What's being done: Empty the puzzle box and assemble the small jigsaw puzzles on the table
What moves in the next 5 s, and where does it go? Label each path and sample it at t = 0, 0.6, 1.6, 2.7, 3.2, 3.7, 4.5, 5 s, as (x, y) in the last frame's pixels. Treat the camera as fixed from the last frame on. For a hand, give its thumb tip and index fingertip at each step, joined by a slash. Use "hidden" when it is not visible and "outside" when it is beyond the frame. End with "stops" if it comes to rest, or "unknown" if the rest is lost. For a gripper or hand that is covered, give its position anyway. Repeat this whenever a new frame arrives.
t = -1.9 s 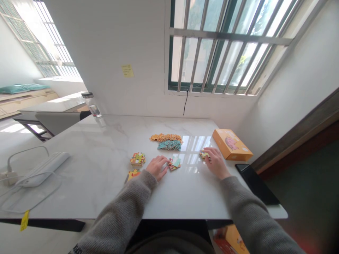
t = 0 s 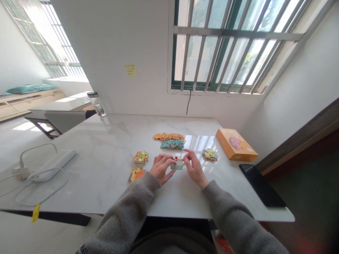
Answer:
mint green puzzle piece: (177, 164) (139, 175) (136, 173) (136, 173) (136, 173) (136, 173) hidden hidden
brown and green puzzle piece: hidden (177, 162) (175, 161) (175, 164) (176, 166) (174, 167) (138, 174) (137, 176)
left hand: (173, 170)/(176, 165) (132, 180)/(136, 177) (156, 175)/(160, 174) (171, 170)/(174, 162) (174, 173)/(175, 163) (168, 173)/(172, 167) (130, 180)/(131, 177) (136, 178)/(138, 177)
right hand: (185, 157)/(183, 151) (185, 160)/(182, 152) (176, 166)/(178, 163) (181, 166)/(177, 159) (180, 162)/(179, 154) (179, 164)/(177, 154) (182, 164)/(178, 155) (176, 167)/(174, 160)

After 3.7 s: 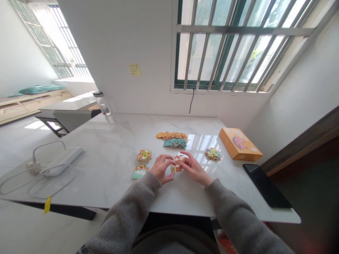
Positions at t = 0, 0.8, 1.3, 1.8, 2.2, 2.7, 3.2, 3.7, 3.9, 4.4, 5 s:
brown and green puzzle piece: (177, 166) (141, 171) stops
pale pink patterned puzzle piece: hidden (178, 160) (177, 161) (180, 162) (179, 163) (213, 151) stops
left hand: (171, 172)/(175, 165) (134, 177)/(134, 174) (140, 176)/(142, 175) (171, 168)/(175, 158) (172, 169)/(174, 166) (172, 172)/(176, 163) (172, 172)/(175, 164) (176, 166)/(175, 161) (175, 167)/(177, 161) (177, 172)/(180, 170) (177, 168)/(177, 159)
right hand: (182, 163)/(180, 153) (185, 162)/(181, 154) (179, 165)/(177, 159) (181, 167)/(178, 158) (182, 169)/(176, 159) (212, 153)/(210, 148) (214, 156)/(209, 152) (186, 168)/(180, 165) (187, 164)/(183, 158) (186, 163)/(184, 159) (183, 162)/(182, 156)

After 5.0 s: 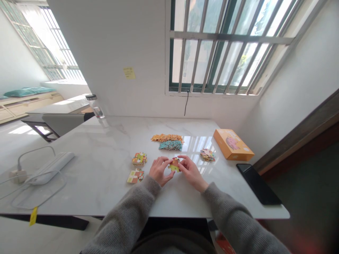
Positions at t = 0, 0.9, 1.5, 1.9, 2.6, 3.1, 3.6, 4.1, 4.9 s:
orange and green puzzle piece: (175, 165) (206, 152) stops
yellow and pink puzzle piece: hidden (175, 163) (175, 163) (175, 163) (172, 164) (177, 167) (174, 167) (140, 158) (141, 157)
left hand: (172, 170)/(173, 161) (172, 172)/(173, 165) (169, 171)/(170, 166) (169, 171)/(171, 164) (172, 169)/(172, 164) (172, 177)/(177, 165) (165, 173)/(171, 168) (132, 162)/(135, 157) (134, 160)/(137, 157)
right hand: (178, 164)/(177, 158) (210, 152)/(208, 149) (184, 166)/(178, 160) (182, 168)/(179, 165) (178, 167)/(176, 160) (180, 160)/(177, 160) (181, 160)/(179, 157) (180, 164)/(176, 162) (177, 166)/(176, 165)

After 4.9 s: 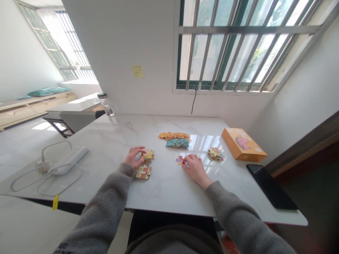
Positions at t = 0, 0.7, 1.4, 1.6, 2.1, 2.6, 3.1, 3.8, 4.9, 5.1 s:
red and purple puzzle piece: (181, 160) (183, 161) (178, 166) (180, 169) (182, 169) (156, 150) (147, 153) stops
stack of teal-backed puzzle pieces: (172, 143) (172, 143) (172, 143) (172, 143) (172, 143) (172, 143) (172, 143) (172, 143) (179, 149) (184, 157)
left hand: (142, 157)/(145, 154) (180, 172)/(183, 160) (176, 173)/(178, 162) (177, 175)/(180, 166) (179, 175)/(181, 168) (153, 156)/(154, 153) (142, 158)/(144, 155) (169, 154)/(172, 146) (177, 154)/(181, 147) (181, 161)/(186, 154)
right hand: (184, 164)/(183, 163) (186, 164)/(184, 157) (185, 165)/(181, 162) (184, 166)/(182, 166) (185, 161)/(184, 161) (188, 158)/(184, 156) (186, 160)/(181, 158) (187, 159)/(184, 157) (194, 155)/(191, 150) (191, 157)/(190, 148)

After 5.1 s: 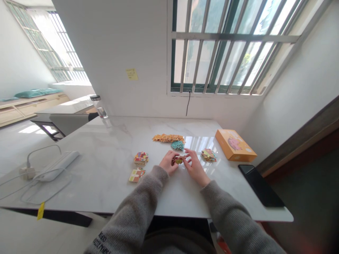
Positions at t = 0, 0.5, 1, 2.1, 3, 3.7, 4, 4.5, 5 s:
yellow-green puzzle piece: hidden hidden hidden (178, 158) (207, 152) (208, 153) (208, 153) (208, 153) hidden
pink and cream puzzle piece: hidden hidden hidden hidden (177, 160) (176, 162) (175, 161) (177, 161) (207, 151)
right hand: (184, 159)/(183, 150) (181, 164)/(179, 154) (181, 167)/(178, 157) (183, 161)/(182, 152) (212, 154)/(209, 151) (192, 159)/(185, 156) (182, 162)/(177, 157) (181, 165)/(179, 157) (207, 153)/(205, 149)

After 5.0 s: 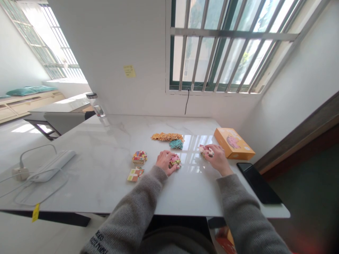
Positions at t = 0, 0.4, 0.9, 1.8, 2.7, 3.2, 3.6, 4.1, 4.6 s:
red and pink puzzle piece: (175, 160) (176, 160) (177, 160) (177, 164) (177, 167) (133, 160) (139, 155) stops
left hand: (175, 165)/(175, 157) (174, 165)/(174, 158) (175, 164)/(176, 158) (181, 169)/(181, 162) (173, 172)/(178, 167) (131, 166)/(133, 163) (136, 160)/(138, 157) (139, 157)/(140, 156) (173, 164)/(173, 159)
right hand: (206, 152)/(204, 148) (208, 153)/(207, 152) (182, 160)/(181, 153) (184, 160)/(183, 150) (189, 156)/(187, 148) (187, 159)/(186, 149) (187, 160)/(184, 149) (183, 164)/(177, 159) (181, 165)/(176, 162)

